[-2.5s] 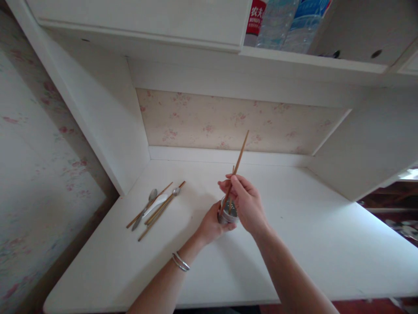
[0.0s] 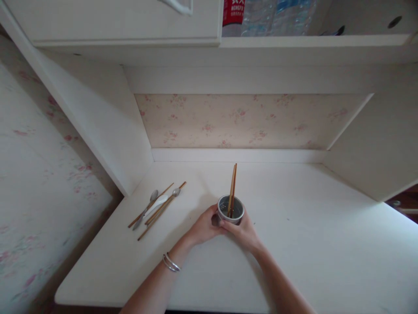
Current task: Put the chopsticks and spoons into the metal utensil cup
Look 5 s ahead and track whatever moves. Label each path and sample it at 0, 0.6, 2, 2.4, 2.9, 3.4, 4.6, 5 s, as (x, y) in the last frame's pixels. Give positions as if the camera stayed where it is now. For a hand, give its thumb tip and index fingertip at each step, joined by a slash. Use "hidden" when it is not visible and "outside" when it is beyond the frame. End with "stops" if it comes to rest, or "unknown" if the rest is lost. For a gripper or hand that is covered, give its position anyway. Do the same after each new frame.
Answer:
pale wooden chopstick: (155, 218) hidden (166, 223) (167, 223) (167, 222) (169, 212) (229, 192) (228, 192)
long-handled metal spoon: (163, 207) hidden (172, 207) (182, 207) (181, 211) stops
left hand: (230, 231)/(229, 207) (166, 207)/(165, 210) (170, 205)/(168, 208) (179, 207)/(179, 211) (177, 204)/(175, 208) (174, 195)/(173, 200) (231, 190)/(232, 192) (235, 206)/(229, 189)

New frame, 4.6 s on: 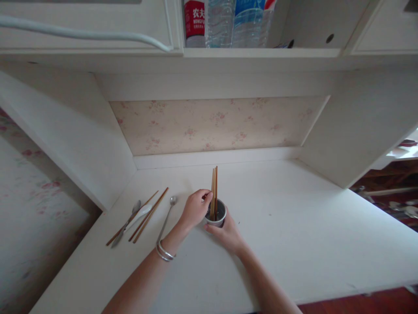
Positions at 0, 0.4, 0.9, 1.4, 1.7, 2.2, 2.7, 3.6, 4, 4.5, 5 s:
golden wooden chopstick: (151, 215) (151, 215) (151, 215) (151, 215) (151, 215) (151, 217) (154, 220) (213, 175) (221, 189) (214, 196) (218, 197)
left hand: (212, 193)/(214, 195) (216, 209)/(211, 192) (221, 227)/(208, 198) (220, 228)/(211, 205) (221, 231)/(211, 204) (219, 230)/(212, 205) (220, 230)/(212, 205) (218, 230)/(213, 204) stops
right hand: (206, 226)/(213, 203) (206, 226)/(213, 202) (217, 229)/(224, 197) (157, 224)/(153, 226) (152, 217)/(155, 214) (151, 216)/(153, 212) (152, 217)/(155, 215) (203, 182)/(206, 173) (219, 185)/(216, 188) (213, 197)/(208, 198) (215, 224)/(217, 203)

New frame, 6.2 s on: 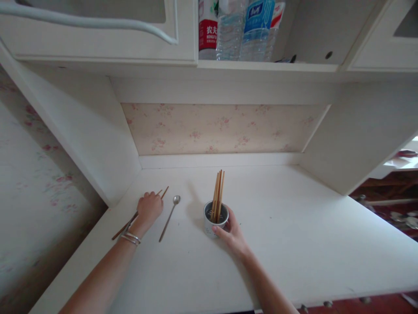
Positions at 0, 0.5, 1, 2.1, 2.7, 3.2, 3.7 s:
brown wooden chopstick: (153, 212) (165, 191) (198, 174) (213, 192) stops
left hand: (161, 200)/(159, 202) (166, 181)/(166, 185) (198, 166)/(197, 166) (213, 191)/(214, 192) (213, 193)/(214, 193) (212, 194)/(213, 193) (222, 228)/(213, 200)

